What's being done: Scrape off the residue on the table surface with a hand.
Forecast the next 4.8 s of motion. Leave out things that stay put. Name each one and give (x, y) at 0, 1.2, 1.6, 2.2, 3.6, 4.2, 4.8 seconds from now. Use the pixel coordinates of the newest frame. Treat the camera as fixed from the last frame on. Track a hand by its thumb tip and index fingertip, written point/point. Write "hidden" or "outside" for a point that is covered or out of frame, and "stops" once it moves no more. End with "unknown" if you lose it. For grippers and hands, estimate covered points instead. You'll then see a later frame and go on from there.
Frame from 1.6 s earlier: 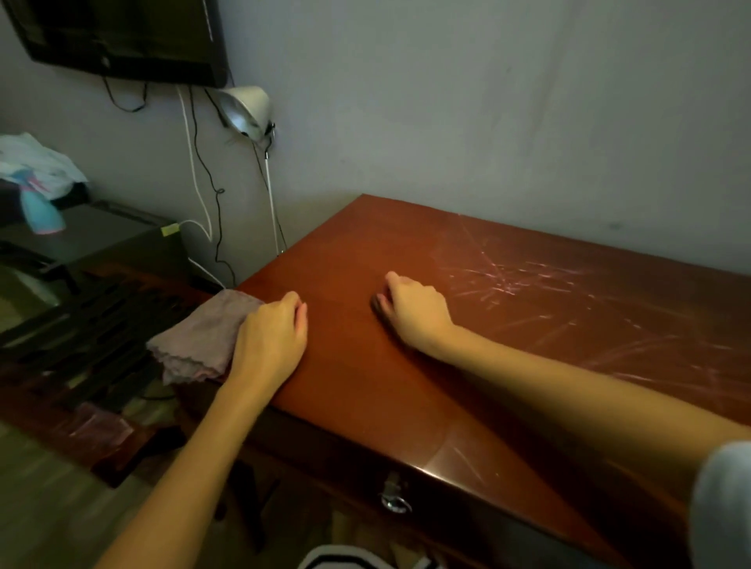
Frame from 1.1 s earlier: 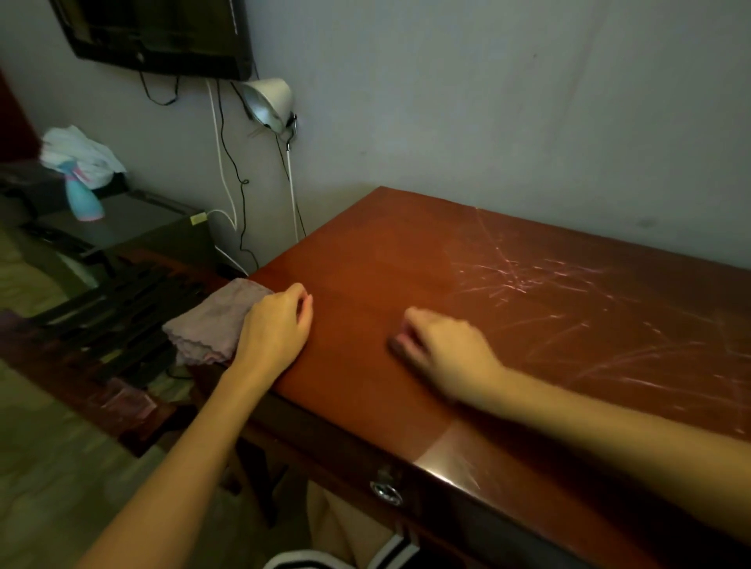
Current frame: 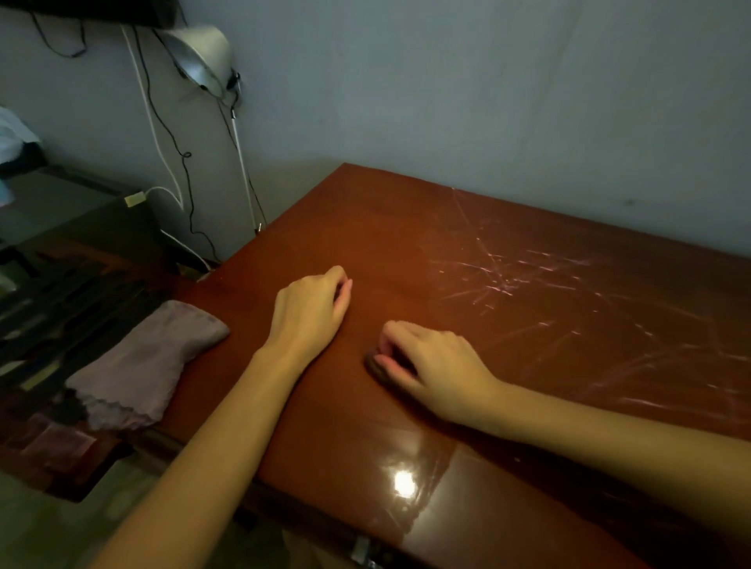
small dark reddish cloth: (377, 366) (404, 308) (368, 267) (394, 241) (414, 219) (412, 209) (437, 204)
left hand: (350, 277)/(344, 285) (346, 292)/(343, 290) (346, 294)/(343, 292) (348, 294)/(345, 292) (384, 241)/(384, 237) stops
right hand: (373, 358)/(386, 354) (404, 298)/(417, 298) (369, 257)/(381, 255) (395, 231)/(407, 230) (413, 208)/(423, 211) (411, 199)/(421, 201) (438, 194)/(450, 193)

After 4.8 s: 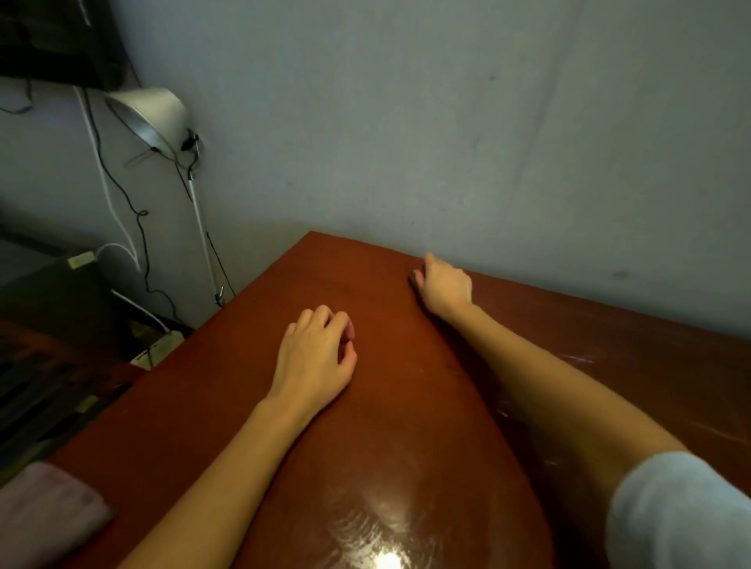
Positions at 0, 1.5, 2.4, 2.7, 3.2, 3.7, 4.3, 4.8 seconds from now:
small dark reddish cloth: (414, 282) (374, 292) (484, 310) (472, 285) (478, 411) (525, 421) (525, 432) (613, 435)
left hand: (352, 341)/(352, 333) (351, 344)/(351, 338) (351, 343)/(352, 336) (353, 341)/(354, 334) (352, 342)/(353, 333) (411, 375)/(415, 367) stops
right hand: (415, 271)/(428, 269) (371, 283)/(382, 280) (482, 302)/(491, 304) (475, 273)/(486, 273) (470, 398)/(478, 392) (492, 396)/(505, 394) (474, 411)/(476, 401) (549, 415)/(558, 410)

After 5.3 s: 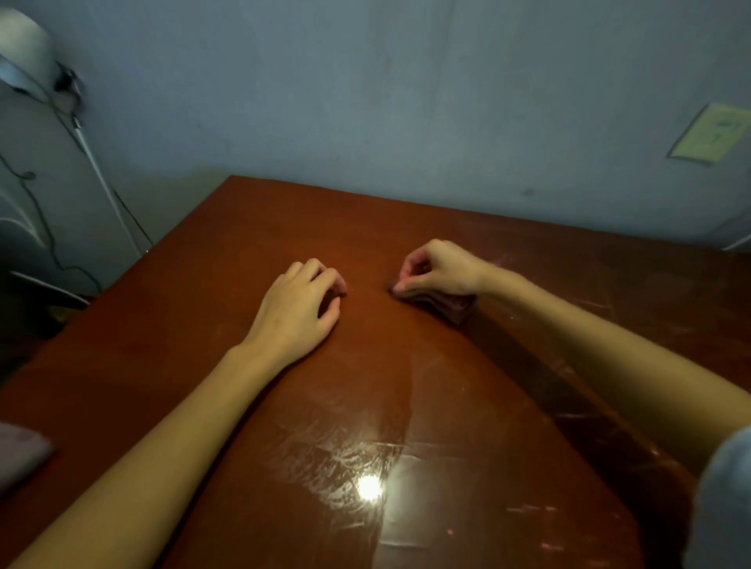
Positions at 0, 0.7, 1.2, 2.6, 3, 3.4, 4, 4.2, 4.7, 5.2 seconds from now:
small dark reddish cloth: (444, 304) (451, 303) (486, 302) (485, 279) (471, 268) (508, 267) (501, 280) (385, 283) (502, 309) (475, 276)
right hand: (393, 293)/(402, 290) (399, 288)/(406, 285) (437, 282)/(447, 282) (449, 257)/(458, 256) (429, 261)/(436, 255) (463, 265)/(472, 261) (457, 277)/(463, 274) (347, 280)/(351, 275) (453, 300)/(463, 296) (452, 253)/(471, 254)

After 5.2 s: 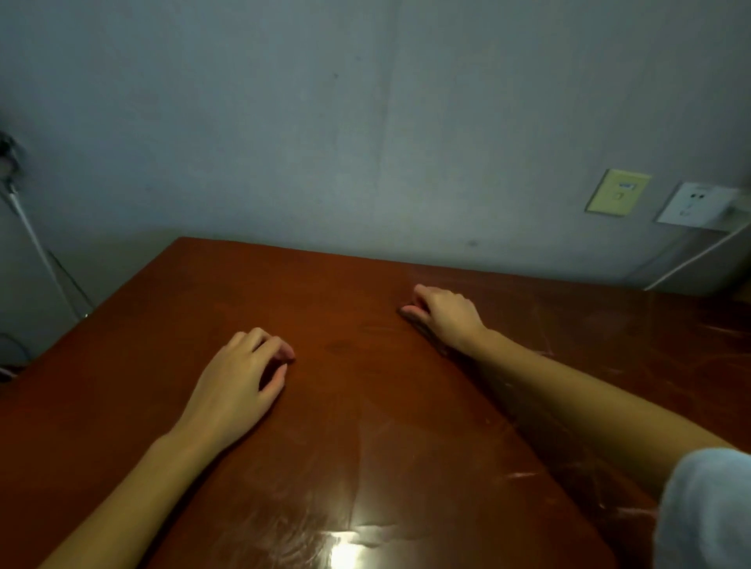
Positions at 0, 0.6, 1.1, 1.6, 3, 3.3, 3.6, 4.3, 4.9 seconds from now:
small dark reddish cloth: (425, 330) (332, 352) (336, 340) (395, 320) (343, 366) (424, 372) (358, 360) (316, 401) (310, 442)
left hand: (289, 364)/(297, 352) (286, 364)/(294, 355) (286, 363)/(294, 354) (287, 363)/(295, 353) (286, 363)/(295, 354) (243, 439)/(252, 420) (190, 529)/(197, 512) (181, 534)/(188, 520) outside
right hand: (402, 308)/(420, 308) (326, 348)/(340, 346) (331, 328)/(342, 331) (389, 304)/(398, 311) (337, 350)/(353, 357) (412, 354)/(426, 364) (348, 347)/(360, 347) (301, 383)/(320, 390) (294, 433)/(308, 421)

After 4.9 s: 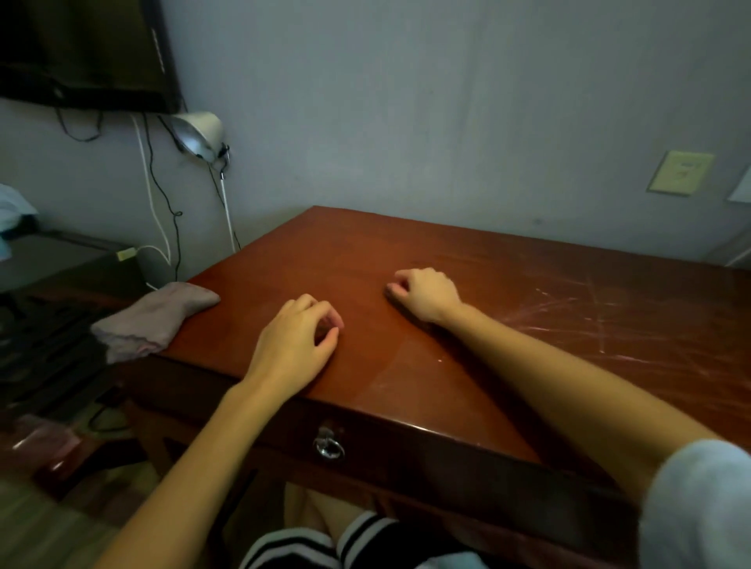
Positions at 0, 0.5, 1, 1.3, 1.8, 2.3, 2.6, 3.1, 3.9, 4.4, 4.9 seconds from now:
small dark reddish cloth: (394, 297) (398, 311) (397, 343) (333, 361) (303, 363) (391, 399) (431, 374) (492, 385) (454, 362) (467, 331) (516, 319)
left hand: (336, 327)/(342, 326) (328, 323)/(335, 325) (315, 323)/(329, 327) (314, 324)/(322, 320) (291, 320)/(289, 317) (326, 322)/(327, 324) (395, 329)/(393, 330) (390, 331)/(389, 330) (391, 334)/(396, 332) (413, 316)/(418, 313) (427, 296)/(432, 294)
right hand: (386, 283)/(394, 288) (395, 294)/(403, 300) (392, 325)/(397, 327) (332, 333)/(342, 334) (313, 326)/(319, 328) (391, 373)/(401, 381) (428, 340)/(437, 344) (455, 342)/(463, 354) (428, 329)/(434, 343) (444, 302)/(464, 317) (494, 290)/(505, 304)

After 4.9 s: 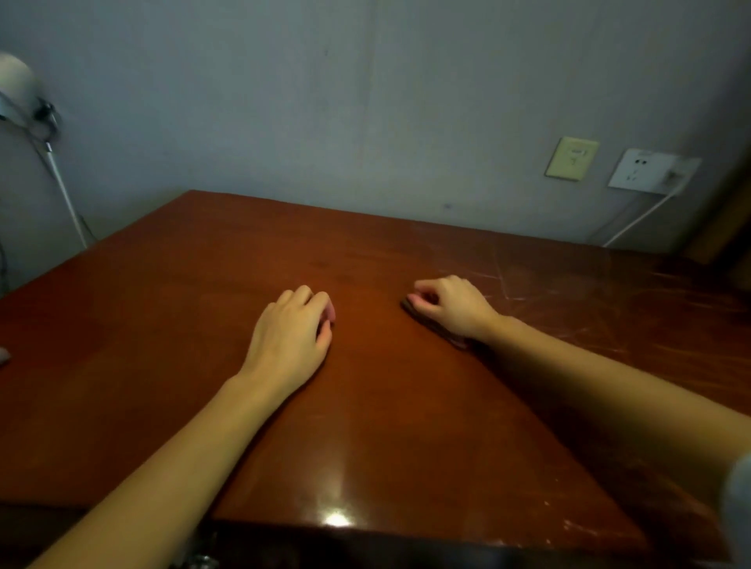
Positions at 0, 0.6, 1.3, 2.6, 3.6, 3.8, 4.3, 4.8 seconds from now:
small dark reddish cloth: (432, 325) (434, 306) (424, 274) (433, 246) (385, 230) (340, 236) (445, 242) (402, 254)
left hand: (330, 313)/(337, 310) (326, 322)/(333, 318) (348, 269)/(345, 268) stops
right hand: (408, 294)/(420, 309) (410, 279)/(424, 293) (406, 252)/(418, 263) (418, 227)/(428, 236) (383, 207)/(389, 215) (332, 215)/(338, 222) (447, 217)/(453, 225) (393, 232)/(402, 241)

